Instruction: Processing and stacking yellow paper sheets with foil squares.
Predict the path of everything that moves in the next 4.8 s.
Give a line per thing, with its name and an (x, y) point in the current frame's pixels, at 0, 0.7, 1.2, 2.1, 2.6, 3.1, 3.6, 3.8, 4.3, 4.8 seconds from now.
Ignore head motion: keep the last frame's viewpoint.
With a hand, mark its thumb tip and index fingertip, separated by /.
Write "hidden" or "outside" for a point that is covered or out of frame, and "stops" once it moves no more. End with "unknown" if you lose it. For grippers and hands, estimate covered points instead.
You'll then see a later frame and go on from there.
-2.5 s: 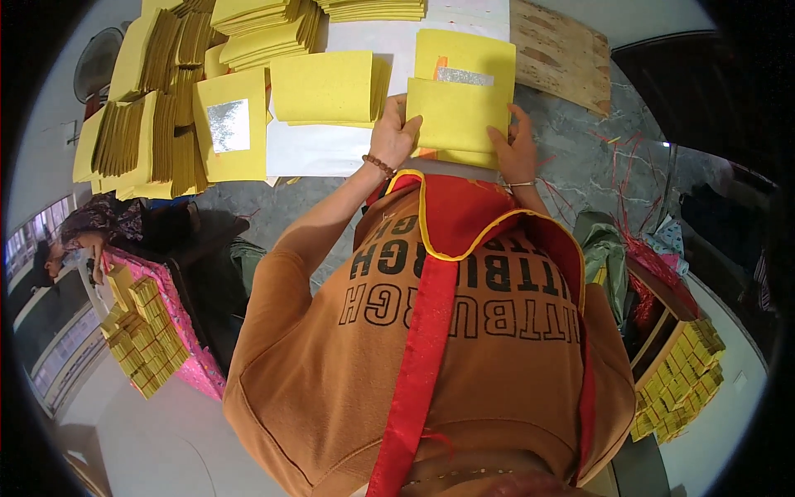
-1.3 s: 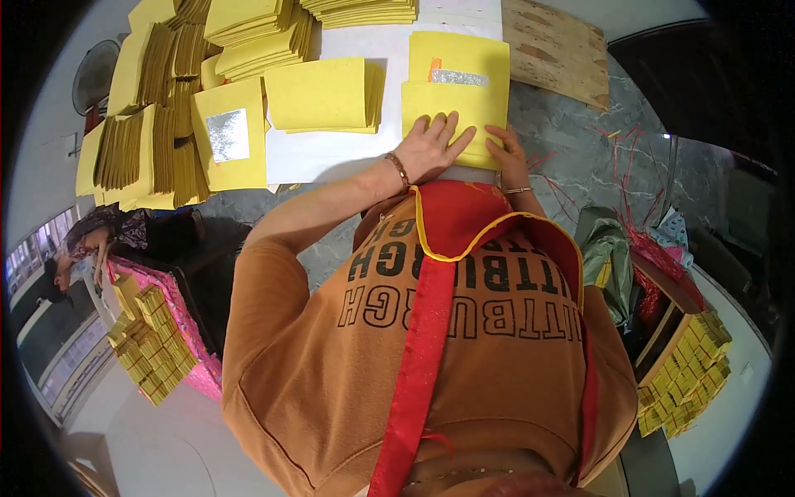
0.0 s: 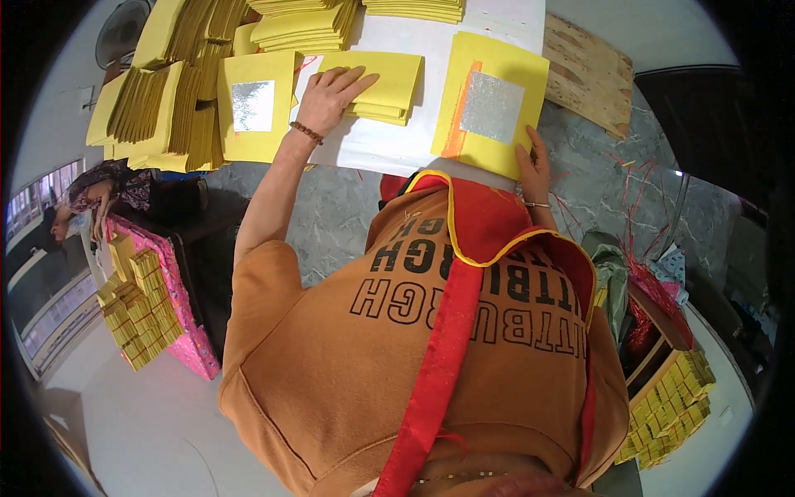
left hand: (345, 91)/(373, 73) (371, 103)/(374, 80) (451, 161)/(458, 135) (454, 133)/(452, 129) (459, 130)/(455, 128) (456, 125)/(455, 125) (457, 131)/(456, 131) stops
right hand: (517, 149)/(525, 130) (517, 146)/(525, 128) (525, 144)/(530, 128) (535, 135)/(527, 126) (543, 128)/(531, 123) (536, 143)/(531, 125) (518, 144)/(528, 122) stops

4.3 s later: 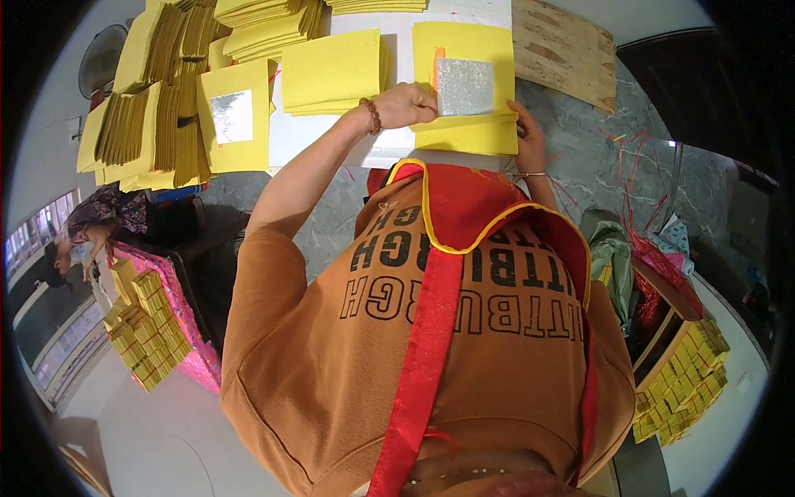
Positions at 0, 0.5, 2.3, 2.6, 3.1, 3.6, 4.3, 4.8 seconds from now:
yellow foil paper bundle: (465, 87) (465, 88) (469, 110) (467, 105) (463, 102) (465, 105) (466, 106) (474, 79)
left hand: (432, 119)/(436, 118) (434, 118)/(432, 122) (428, 111)/(422, 115) (426, 103)/(414, 110) (425, 100)/(415, 91) (472, 124)/(477, 94) (471, 140)/(477, 103) (439, 97)/(462, 66)
right hand: (501, 126)/(508, 102) (501, 127)/(507, 103) (502, 126)/(510, 108) (499, 113)/(517, 91) (496, 108)/(512, 92) (492, 112)/(503, 97) (507, 123)/(501, 108) (556, 110)/(538, 95)

